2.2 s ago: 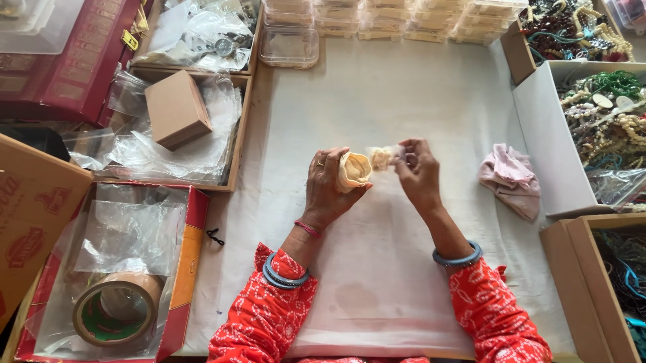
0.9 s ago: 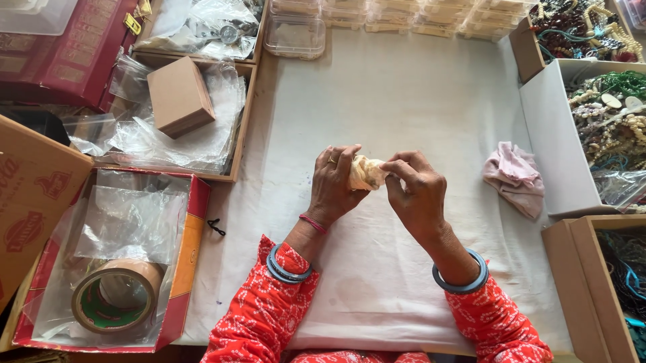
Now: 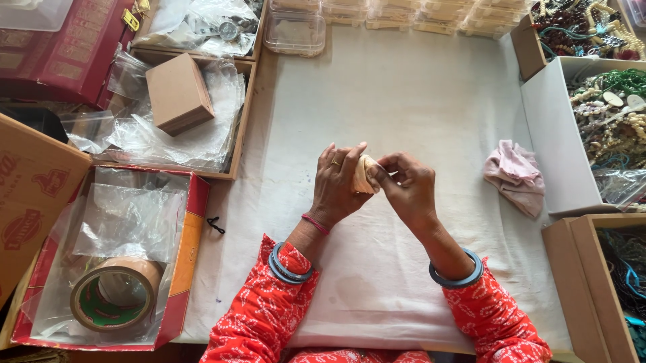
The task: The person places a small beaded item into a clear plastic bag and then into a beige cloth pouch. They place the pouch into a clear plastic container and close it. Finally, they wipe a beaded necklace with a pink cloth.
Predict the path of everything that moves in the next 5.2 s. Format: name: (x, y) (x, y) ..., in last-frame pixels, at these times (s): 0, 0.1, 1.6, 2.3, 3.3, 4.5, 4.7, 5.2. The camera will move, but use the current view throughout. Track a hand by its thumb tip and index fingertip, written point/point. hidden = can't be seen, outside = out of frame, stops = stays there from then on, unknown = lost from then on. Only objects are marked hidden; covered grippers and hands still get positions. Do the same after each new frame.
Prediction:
beige cloth drawstring pouch: (363, 175) (364, 174) (342, 160) (340, 160) (356, 166) (362, 174) (365, 173) (362, 179)
left hand: (380, 182)/(363, 142) (379, 178)/(361, 139) (361, 170)/(357, 177) (367, 175)/(363, 182) (380, 184)/(373, 189) (361, 168)/(363, 153) (361, 166)/(368, 156) (370, 173)/(373, 158)
right hand: (372, 167)/(375, 166) (373, 167)/(377, 166) (364, 175)/(360, 167) (366, 179)/(359, 174) (376, 175)/(371, 173) (379, 170)/(369, 161) (377, 170)/(368, 162) (372, 170)/(365, 170)

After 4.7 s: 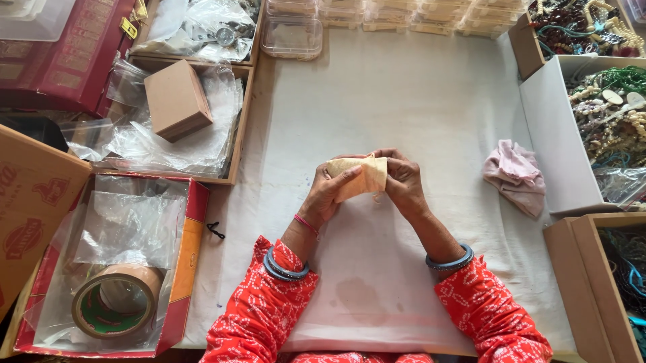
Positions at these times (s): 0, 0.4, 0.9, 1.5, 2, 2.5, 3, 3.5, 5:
beige cloth drawstring pouch: (361, 175) (359, 181) (354, 172) (363, 173) (352, 171) (348, 167) (352, 171) (380, 155) (405, 156)
left hand: (358, 169)/(364, 158) (366, 175)/(369, 159) (336, 151)/(353, 149) (348, 161)/(352, 147) (335, 153)/(345, 149) (313, 145)/(318, 135) (320, 150)/(325, 135) (310, 144)/(321, 132) unknown
right hand: (374, 172)/(365, 164) (368, 172)/(362, 172) (367, 170)/(361, 165) (380, 158)/(377, 157) (374, 166)/(374, 158) (393, 159)/(392, 156) (375, 172)/(377, 151) (394, 148)/(392, 147) (411, 153)/(418, 137)

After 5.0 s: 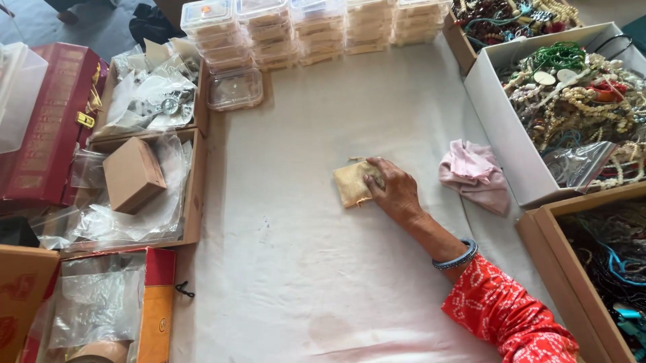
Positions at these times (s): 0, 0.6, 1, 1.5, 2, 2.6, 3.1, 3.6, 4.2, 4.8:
beige cloth drawstring pouch: (356, 183) (356, 184) (354, 183) (371, 175) (365, 172) stops
clear plastic container with hinged lid: hidden hidden hidden (302, 180) (323, 176) (330, 183) (334, 189) (324, 180) (310, 169) (302, 171)
pink cloth: (474, 175) (474, 175) (474, 175) (474, 175) (474, 175) (474, 175) (474, 175) (437, 151) (308, 189) (310, 196)
right hand: (364, 177)/(369, 160) (365, 176)/(368, 163) (363, 176)/(365, 161) (386, 163)/(393, 146) (340, 195)/(355, 157) (337, 204)/(345, 162) (362, 176)/(372, 151) (430, 164)/(430, 147) (313, 204)/(294, 189) (319, 212)/(303, 201)

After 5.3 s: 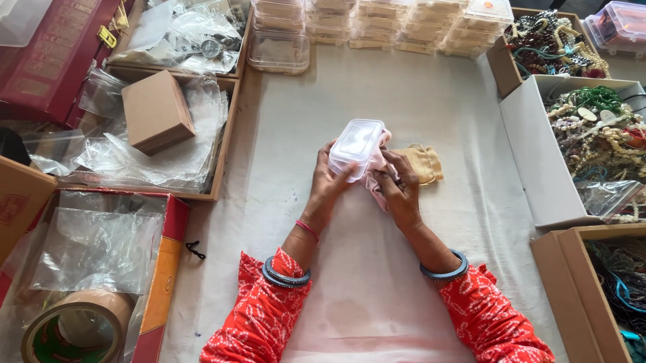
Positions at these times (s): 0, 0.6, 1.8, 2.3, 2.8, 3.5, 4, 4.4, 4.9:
beige cloth drawstring pouch: (419, 164) (419, 164) (419, 164) (419, 164) (411, 165) (430, 157) (358, 182) (359, 180) (362, 173)
pink cloth: (380, 169) (389, 145) (349, 175) (460, 173) (467, 182) stops
left hand: (344, 157)/(339, 138) (329, 153)/(339, 148) (335, 154)/(345, 151) (331, 151)/(344, 154) (334, 150)/(346, 155) (334, 151)/(347, 156) (334, 152)/(347, 157) (362, 166)/(351, 151) (355, 178)/(341, 135)
right hand: (378, 171)/(379, 151) (391, 164)/(392, 144) (362, 183)/(356, 166) (468, 177)/(475, 159) (425, 166)/(437, 144) (465, 154)/(449, 137) (384, 177)/(376, 172) (385, 172)/(383, 169) (385, 167)/(387, 162)

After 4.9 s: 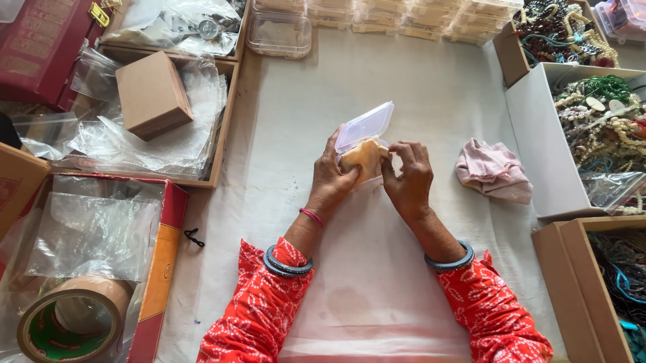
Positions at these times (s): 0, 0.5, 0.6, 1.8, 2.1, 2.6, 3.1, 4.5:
beige cloth drawstring pouch: (363, 161) (363, 164) (363, 165) (355, 149) (353, 146) (359, 159) (356, 169) (355, 163)
clear plastic container with hinged lid: (365, 147) (365, 148) (367, 150) (344, 132) (341, 131) (357, 141) (360, 150) (357, 150)
left hand: (356, 168)/(342, 123) (354, 166)/(342, 128) (354, 168)/(346, 130) (340, 155)/(328, 126) (340, 153)/(325, 124) (346, 159)/(336, 131) (344, 163)/(345, 136) (340, 149)/(349, 142)
right hand: (386, 157)/(389, 151) (385, 157)/(387, 150) (381, 152)/(388, 142) (390, 156)/(396, 142) (379, 161)/(391, 140) (379, 163)/(378, 152) (377, 163)/(376, 151) (375, 172)/(375, 166)

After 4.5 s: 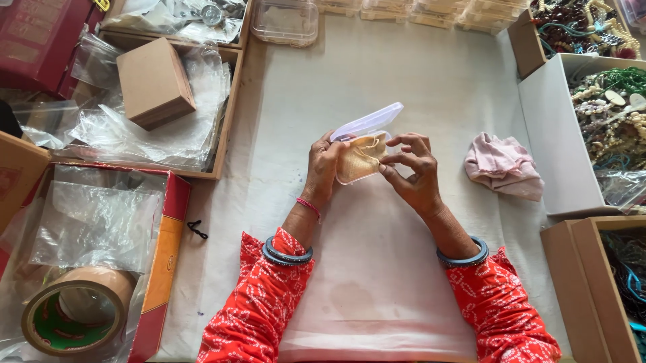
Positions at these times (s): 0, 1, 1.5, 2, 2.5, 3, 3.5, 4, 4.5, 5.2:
beige cloth drawstring pouch: (360, 158) (365, 163) (363, 162) (365, 163) (366, 164) (376, 152) (369, 152) (361, 149) stops
clear plastic container with hinged lid: (362, 145) (367, 155) (365, 152) (366, 154) (366, 157) (376, 150) (369, 150) (361, 148) stops
left hand: (345, 144)/(354, 137) (346, 152)/(355, 143) (344, 151)/(354, 142) (344, 152)/(352, 142) (344, 154)/(353, 145) (350, 161)/(355, 125) (349, 152)/(346, 125) (329, 139)/(326, 112) (337, 150)/(343, 115) (349, 151)/(338, 121)
right hand: (380, 167)/(380, 162) (384, 162)/(407, 115) (380, 155)/(387, 141) (389, 152)/(390, 142) (395, 151)/(402, 142) (411, 148)/(402, 132) (394, 150)/(390, 132) (390, 148)/(388, 138) (384, 154)/(384, 136) (367, 170)/(367, 138)

